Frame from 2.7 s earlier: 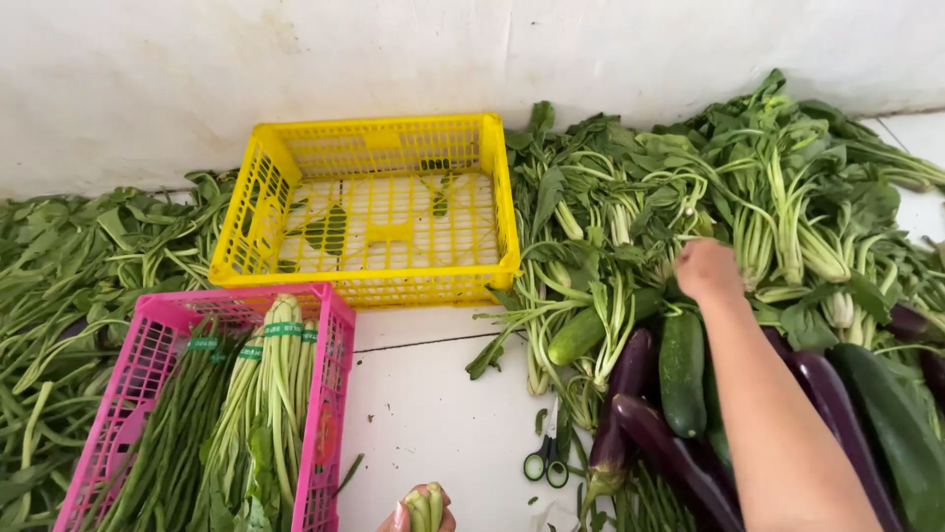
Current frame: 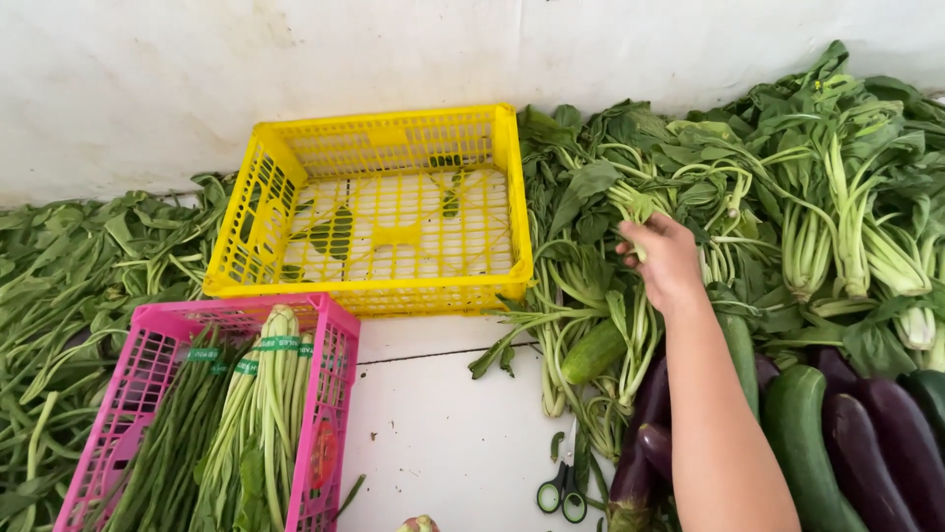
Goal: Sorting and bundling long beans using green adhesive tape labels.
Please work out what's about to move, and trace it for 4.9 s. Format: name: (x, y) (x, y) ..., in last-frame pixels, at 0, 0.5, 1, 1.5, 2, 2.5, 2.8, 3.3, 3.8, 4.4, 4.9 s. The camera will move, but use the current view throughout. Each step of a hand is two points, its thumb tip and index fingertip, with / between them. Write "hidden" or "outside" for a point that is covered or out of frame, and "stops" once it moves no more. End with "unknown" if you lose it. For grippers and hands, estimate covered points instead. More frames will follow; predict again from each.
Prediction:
bunch of leafy greens: hidden hidden (448, 519) outside outside outside outside outside outside outside outside
leafy green stalk: (628, 204) (632, 197) (703, 185) (783, 494) hidden hidden hidden hidden hidden hidden hidden
right hand: (624, 225)/(631, 220) (660, 207)/(676, 197) (770, 112)/(816, 69) (869, 236)/(869, 171) unknown

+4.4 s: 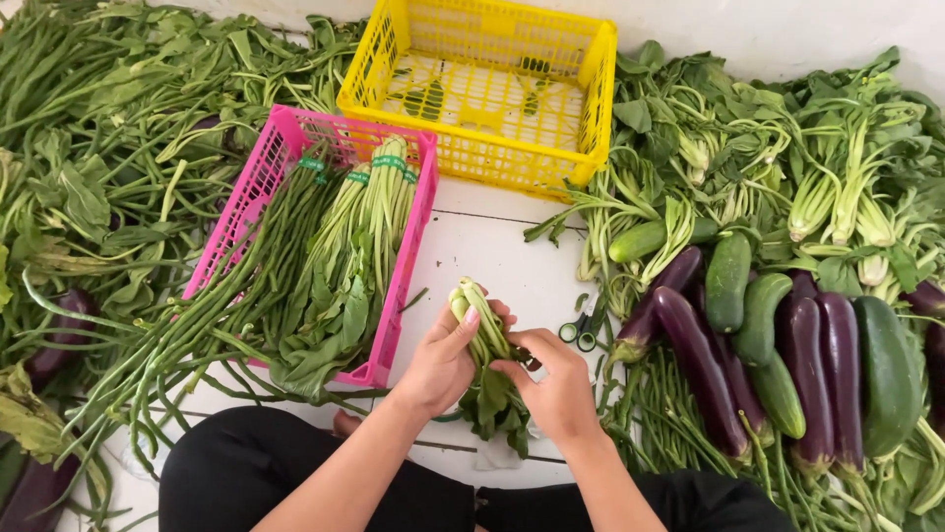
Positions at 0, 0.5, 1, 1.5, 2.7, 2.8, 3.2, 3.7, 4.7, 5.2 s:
bunch of leafy greens: (490, 362) (441, 361) (471, 355) (455, 352) (434, 370) (434, 372) (435, 370) (461, 357) (452, 360) (442, 349)
leafy green stalk: hidden hidden hidden (503, 332) (533, 326) (529, 296) stops
leafy green stalk: hidden hidden hidden hidden hidden hidden hidden hidden (507, 324) (566, 320)
left hand: (472, 312)/(486, 293) (363, 271)/(391, 259) (443, 302)/(452, 279) (421, 284)/(436, 267) (390, 272)/(429, 264) (390, 271)/(428, 263) (396, 273)/(435, 265) (443, 293)/(467, 260) (441, 292)/(466, 277) (417, 278)/(439, 266)
right hand: (495, 368)/(505, 338) (581, 316)/(563, 308) (482, 365)/(492, 335) (549, 329)/(542, 323) (538, 330)/(555, 309) (526, 339)/(544, 314) (513, 394)/(521, 400) (472, 369)/(477, 368) (514, 325)/(507, 330) (569, 308)/(552, 292)

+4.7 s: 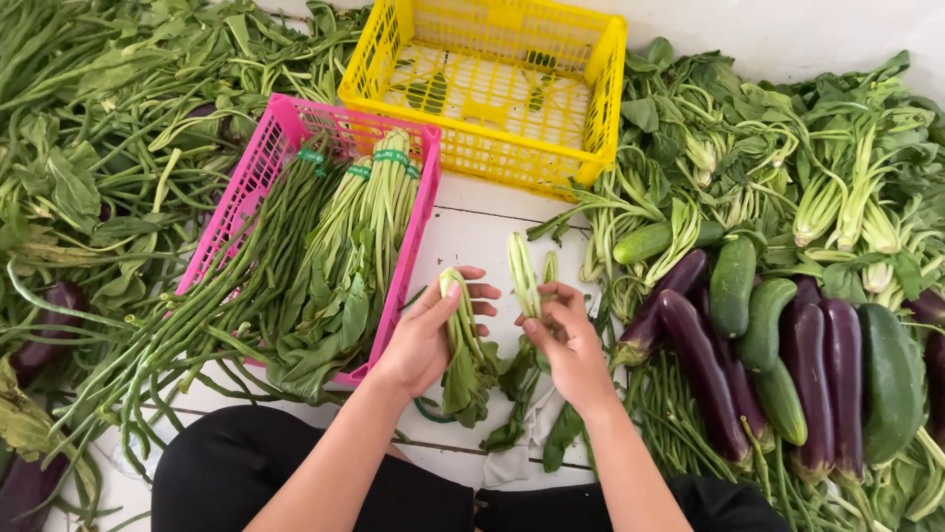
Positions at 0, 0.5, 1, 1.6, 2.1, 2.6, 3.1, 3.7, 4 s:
bunch of leafy greens: (464, 352) (453, 341) (448, 346) (455, 374) (455, 355) (501, 361) (529, 340) (521, 364) (521, 364)
leafy green stalk: (527, 318) (587, 315) (579, 359) (532, 343) (533, 311) (533, 311) hidden hidden hidden
green tape roll: (434, 405) (434, 405) (434, 405) (434, 405) (434, 405) (434, 405) (450, 358) (503, 331) (507, 343)
left hand: (453, 282)/(478, 268) (428, 267)/(451, 256) (420, 264)/(444, 255) (443, 277)/(473, 275) (433, 265)/(463, 254) (457, 299)/(460, 283) (463, 391)/(454, 390) (486, 354)/(498, 349) (503, 350)/(510, 351)
right hand: (526, 319)/(518, 323) (583, 303)/(565, 286) (578, 361)/(537, 326) (530, 319)/(541, 291) (491, 327)/(481, 319) (501, 340)/(490, 319) (528, 328)/(537, 290) (530, 328)/(516, 320) (531, 345)/(524, 332)

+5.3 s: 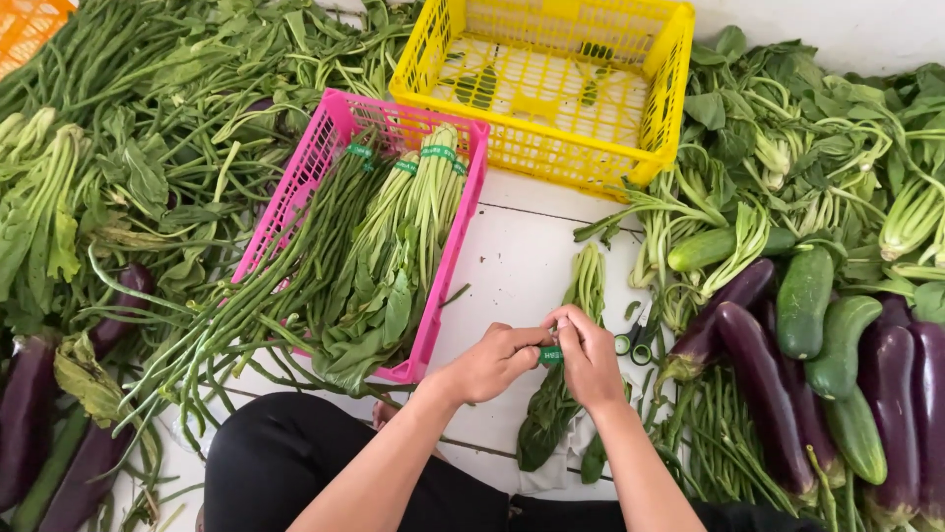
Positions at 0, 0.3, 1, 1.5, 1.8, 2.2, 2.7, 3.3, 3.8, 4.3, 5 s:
green tape roll: (548, 355) (553, 350) (551, 353) (553, 353) (552, 353) (556, 346) (558, 344) (559, 289) (550, 294) (546, 299) (555, 332)
left hand: (533, 341)/(546, 366) (545, 346)/(548, 368) (542, 360)/(536, 374) (539, 358)/(536, 375) (549, 351)/(550, 372) (543, 363)/(549, 362) (540, 346)/(546, 348) (527, 339)/(550, 294) (524, 342)/(548, 306) (541, 323)/(540, 327) (555, 337)/(541, 349)
right hand: (566, 321)/(543, 332) (568, 322)/(546, 328) (570, 328)/(546, 333) (572, 327)/(547, 332) (567, 325)/(542, 328) (564, 330)/(546, 332) (564, 310)/(554, 311) (550, 319)/(556, 297) (552, 316)/(554, 317) (553, 319)/(555, 326) (563, 323)/(580, 304)

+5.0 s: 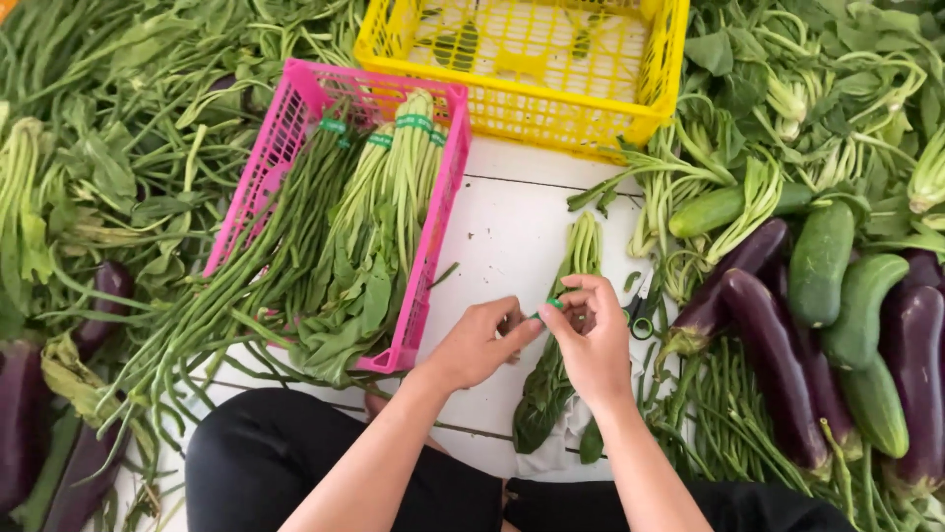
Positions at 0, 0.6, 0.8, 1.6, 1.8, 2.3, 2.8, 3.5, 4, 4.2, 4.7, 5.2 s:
green tape roll: (529, 322) (522, 338) (520, 345) (509, 351) (510, 351) (507, 365) (499, 361) (496, 371) (496, 372) stops
left hand: (535, 323)/(523, 336) (539, 367)/(540, 312) (535, 376)/(544, 317) (536, 375)/(546, 324) (532, 378)/(547, 321) (528, 399)/(550, 316) (528, 393)/(545, 305) (527, 402)/(544, 305) (527, 402)/(545, 301) (528, 397)/(541, 296) stops
right hand: (546, 306)/(563, 285) (544, 312)/(568, 289) (542, 314)/(567, 291) (564, 298)/(591, 279) (565, 299)/(594, 277) (550, 300)/(579, 279) (555, 297)/(582, 276) (552, 299)/(579, 275) (632, 268)/(640, 253) (671, 279)/(677, 271) (623, 320)/(647, 320) (641, 323)/(651, 311)

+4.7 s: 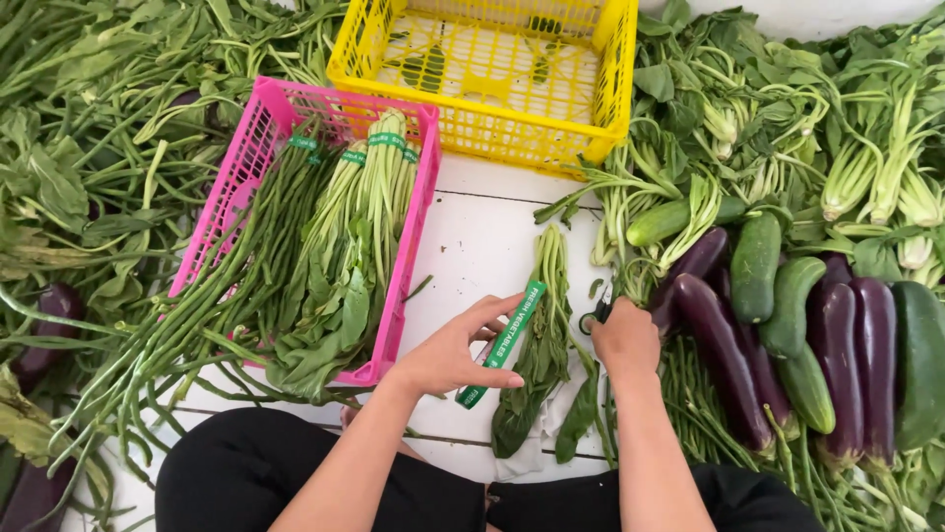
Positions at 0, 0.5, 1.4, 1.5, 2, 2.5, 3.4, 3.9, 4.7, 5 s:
green tape roll: (483, 372) (479, 372) (474, 368) (475, 369) (471, 368) (478, 373) (500, 387) (491, 384) (476, 368) (444, 346)
black and green scissors: (601, 309) (607, 302) (558, 376) (554, 377) (553, 371) (543, 375) (615, 300) (640, 315) hidden hidden
strip of green printed tape: hidden hidden hidden hidden hidden hidden (537, 312) (533, 305) (594, 269) (634, 227)
left hand: (519, 389)/(524, 296) (513, 386)/(524, 296) (511, 380)/(514, 291) (512, 381)/(514, 292) (512, 383)/(516, 295) (516, 385)/(520, 293) (533, 409)/(544, 299) (518, 405)/(529, 304) (511, 390)/(518, 299) (501, 377)/(506, 318)
right hand: (593, 323)/(614, 322) (608, 326)/(616, 315) (561, 407)/(561, 374) (556, 412)/(555, 377) (557, 404)/(556, 370) (544, 404)/(547, 376) (627, 318)/(618, 311) (559, 294)/(543, 283) (627, 260)/(621, 256) (598, 261)/(641, 234)

